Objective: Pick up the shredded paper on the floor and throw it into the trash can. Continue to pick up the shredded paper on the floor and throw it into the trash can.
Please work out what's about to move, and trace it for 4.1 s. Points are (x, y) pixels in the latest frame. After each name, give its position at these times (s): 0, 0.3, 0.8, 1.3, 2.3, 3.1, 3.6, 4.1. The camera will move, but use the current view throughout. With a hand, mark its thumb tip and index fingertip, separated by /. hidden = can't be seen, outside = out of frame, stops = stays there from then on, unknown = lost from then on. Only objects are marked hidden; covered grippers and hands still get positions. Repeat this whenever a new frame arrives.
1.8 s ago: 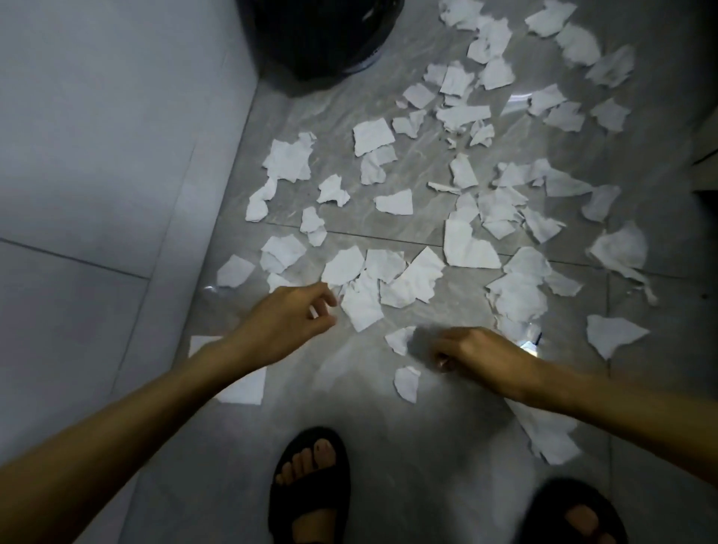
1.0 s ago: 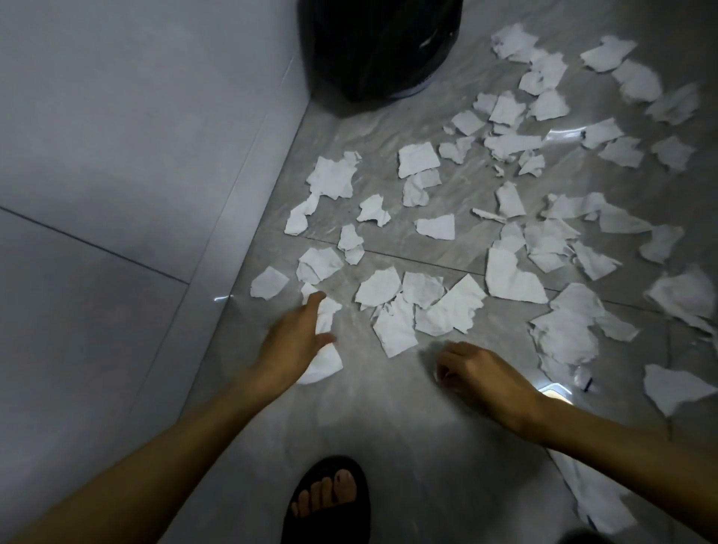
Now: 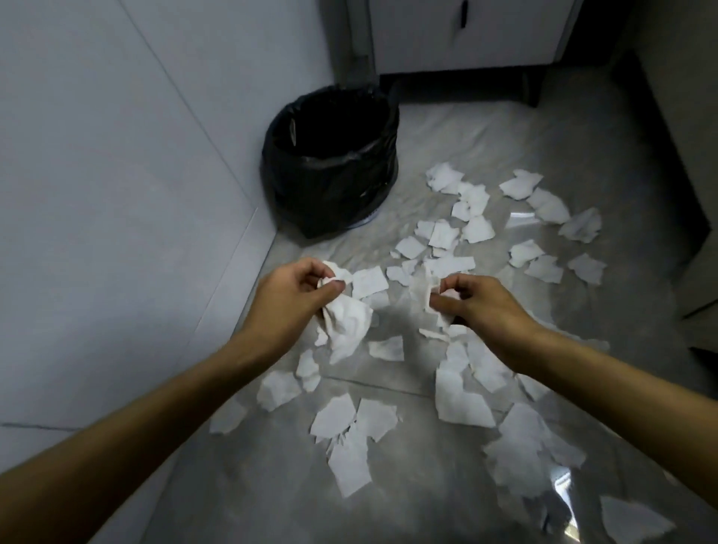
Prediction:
bunch of white paper scraps: (344, 316) (331, 198) (304, 129) hidden hidden hidden hidden hidden
bunch of white paper scraps: (426, 296) (390, 149) hidden hidden hidden hidden hidden hidden
bunch of white paper scraps: (351, 435) (351, 435) (351, 435) (351, 435) (361, 441) (340, 443) (376, 361) (311, 228)
bunch of white paper scraps: (518, 453) hidden hidden hidden (516, 474) (535, 524) (455, 417) (352, 138)
left hand: (340, 274)/(337, 279) (328, 183)/(322, 187) (297, 118)/(296, 117) (332, 182)/(331, 169) (352, 470)/(380, 420) (336, 439)/(338, 433) (369, 355)/(363, 350) (297, 209)/(299, 209)
right hand: (429, 287)/(430, 290) (392, 158)/(396, 159) (347, 120)/(348, 115) (369, 165)/(363, 164) (516, 493)/(515, 463) (539, 530)/(545, 522) (458, 407)/(465, 409) (342, 135)/(345, 125)

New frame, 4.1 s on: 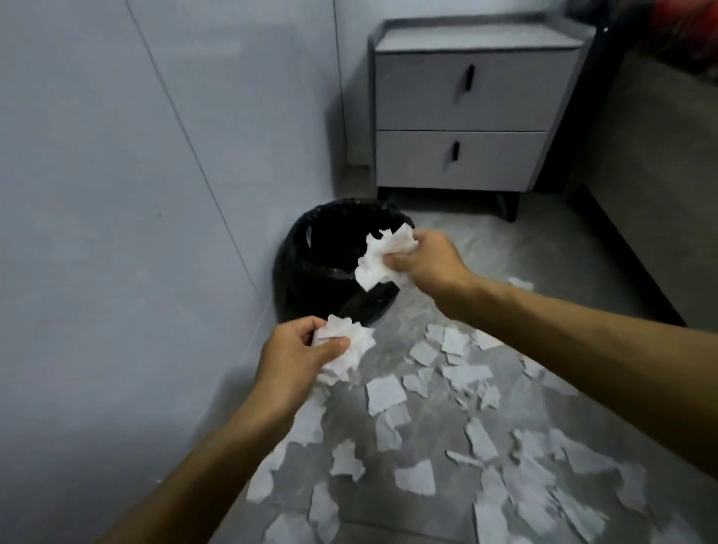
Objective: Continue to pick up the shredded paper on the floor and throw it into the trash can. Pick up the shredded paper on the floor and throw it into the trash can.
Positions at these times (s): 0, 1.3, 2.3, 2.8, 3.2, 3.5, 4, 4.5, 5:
bunch of white paper scraps: (289, 529) (289, 529) (278, 470) (313, 347) (316, 245) (340, 234) hidden hidden hidden
bunch of white paper scraps: (347, 460) (335, 459) (388, 447) (369, 281) (356, 235) hidden hidden hidden hidden
bunch of white paper scraps: (494, 524) (494, 524) (494, 524) (494, 524) (494, 524) (494, 524) (494, 524) (494, 524) outside
left hand: (347, 338)/(348, 336) (280, 541)/(253, 491) (271, 481)/(263, 483) (310, 346)/(313, 350) (322, 242)/(321, 246) (342, 231)/(334, 227) (458, 361)/(452, 336) outside outside
right hand: (386, 261)/(387, 251) (315, 522)/(319, 456) (399, 444)/(385, 438) (370, 287)/(361, 280) (360, 238)/(362, 231) (391, 247)/(385, 229) (517, 374)/(508, 366) outside outside

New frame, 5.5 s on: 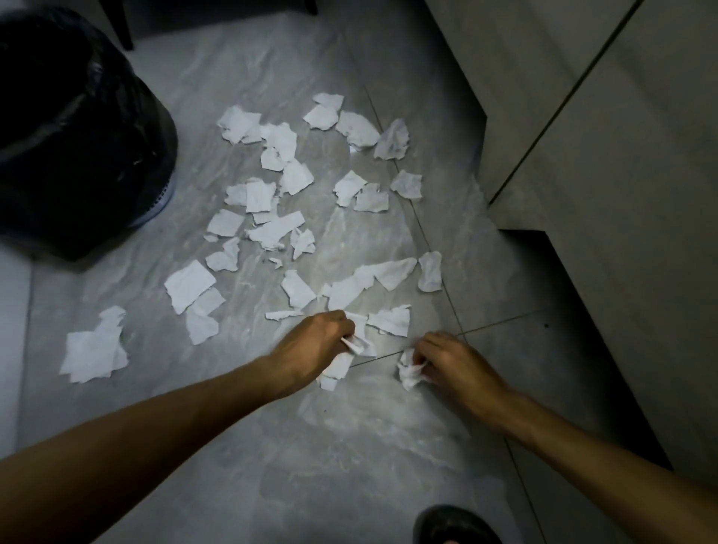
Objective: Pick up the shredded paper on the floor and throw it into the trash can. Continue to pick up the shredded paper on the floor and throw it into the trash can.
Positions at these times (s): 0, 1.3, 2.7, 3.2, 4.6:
bunch of white paper scraps: (347, 350) (42, 121) hidden hidden hidden
bunch of white paper scraps: (412, 368) outside hidden hidden hidden
bunch of white paper scraps: (193, 292) (193, 292) (178, 315) (108, 345) hidden
small bunch of white paper scraps: (297, 289) (297, 289) (270, 310) (187, 302) hidden
left hand: (348, 341)/(345, 341) outside (171, 312)/(173, 312) (89, 353)/(94, 350) outside
right hand: (421, 369)/(417, 363) outside (272, 304)/(275, 303) (186, 294)/(176, 284) outside

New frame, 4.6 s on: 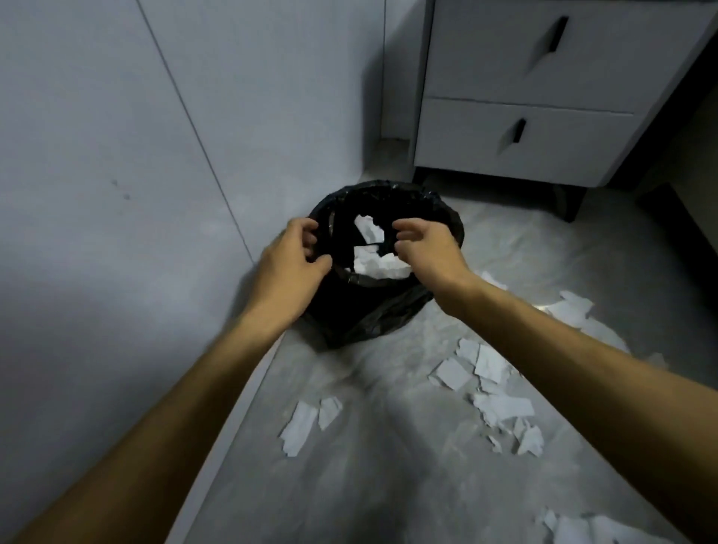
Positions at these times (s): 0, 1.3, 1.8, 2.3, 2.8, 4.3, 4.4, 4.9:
bunch of white paper scraps: (452, 374) (464, 394) (512, 472) (494, 399) (404, 265) hidden hidden hidden
bunch of white paper scraps: (504, 408) (553, 488) (566, 516) (558, 405) (423, 202) hidden hidden hidden
bunch of white paper scraps: (489, 365) (489, 365) (489, 365) (489, 365) (489, 365) (498, 368) (502, 384) (514, 394)
bunch of white paper scraps: (604, 417) (604, 417) (604, 417) (604, 417) (604, 417) (604, 417) (604, 417) (596, 397)
left hand: (326, 266)/(317, 237) (462, 389)/(458, 389) (503, 467)/(517, 453) (492, 392)/(492, 395) (409, 243)/(411, 247) (507, 390)/(499, 364) (500, 388)/(498, 377) (510, 376)/(515, 376)
right hand: (399, 249)/(392, 230) (568, 486)/(566, 483) (573, 536)/(574, 527) (563, 406)/(558, 401) (416, 218)/(417, 217) (642, 429)/(667, 415) (613, 426)/(642, 405) (599, 402)/(603, 404)

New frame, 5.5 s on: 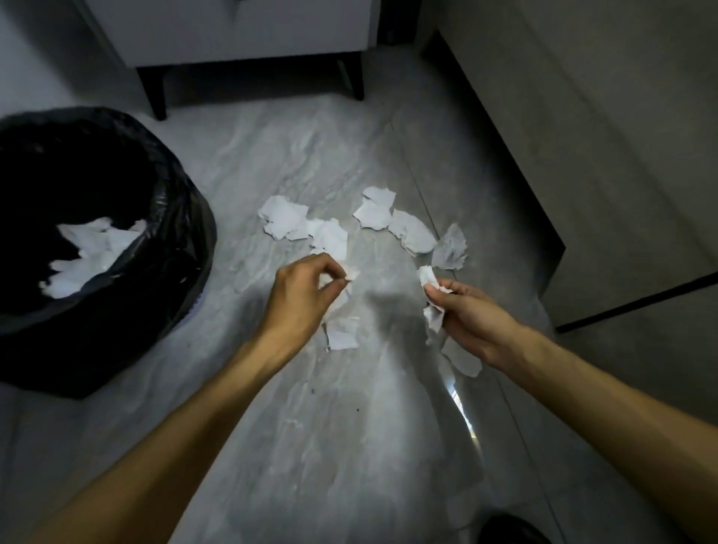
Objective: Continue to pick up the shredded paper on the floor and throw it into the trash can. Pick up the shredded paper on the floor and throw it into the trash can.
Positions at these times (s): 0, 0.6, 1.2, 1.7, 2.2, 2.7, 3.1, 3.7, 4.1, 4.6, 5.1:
bunch of white paper scraps: (338, 290) outside hidden hidden hidden hidden hidden hidden hidden hidden hidden
bunch of white paper scraps: (432, 301) (94, 91) hidden hidden hidden hidden hidden hidden hidden hidden hidden
bunch of white paper scraps: (329, 239) (329, 239) (329, 239) (329, 239) (329, 239) (342, 258) (317, 235) (65, 200) hidden hidden hidden
bunch of white paper scraps: (412, 232) (412, 232) (412, 232) (412, 232) (412, 232) (414, 225) (393, 245) (120, 125) hidden hidden hidden
bunch of white paper scraps: (284, 218) (284, 218) (284, 218) (284, 218) (284, 218) (284, 218) (284, 218) (284, 218) (284, 218) (301, 240) (307, 261)
left hand: (342, 281)/(342, 282) outside (70, 204)/(59, 164) (349, 342)/(339, 304) (343, 302)/(339, 301) (340, 267)/(335, 268) (332, 217)/(326, 214) (60, 207)/(50, 198) (12, 194)/(20, 137) (294, 250)/(289, 207) (301, 257)/(304, 253)
right hand: (425, 292)/(425, 291) (79, 79)/(60, 62) (134, 131)/(95, 108) (449, 367)/(439, 334) (425, 257)/(440, 222) (418, 228)/(416, 203) (391, 245)/(389, 243) (87, 130)/(97, 128) (138, 135)/(120, 117) (362, 230)/(364, 206) (357, 212)/(358, 212)

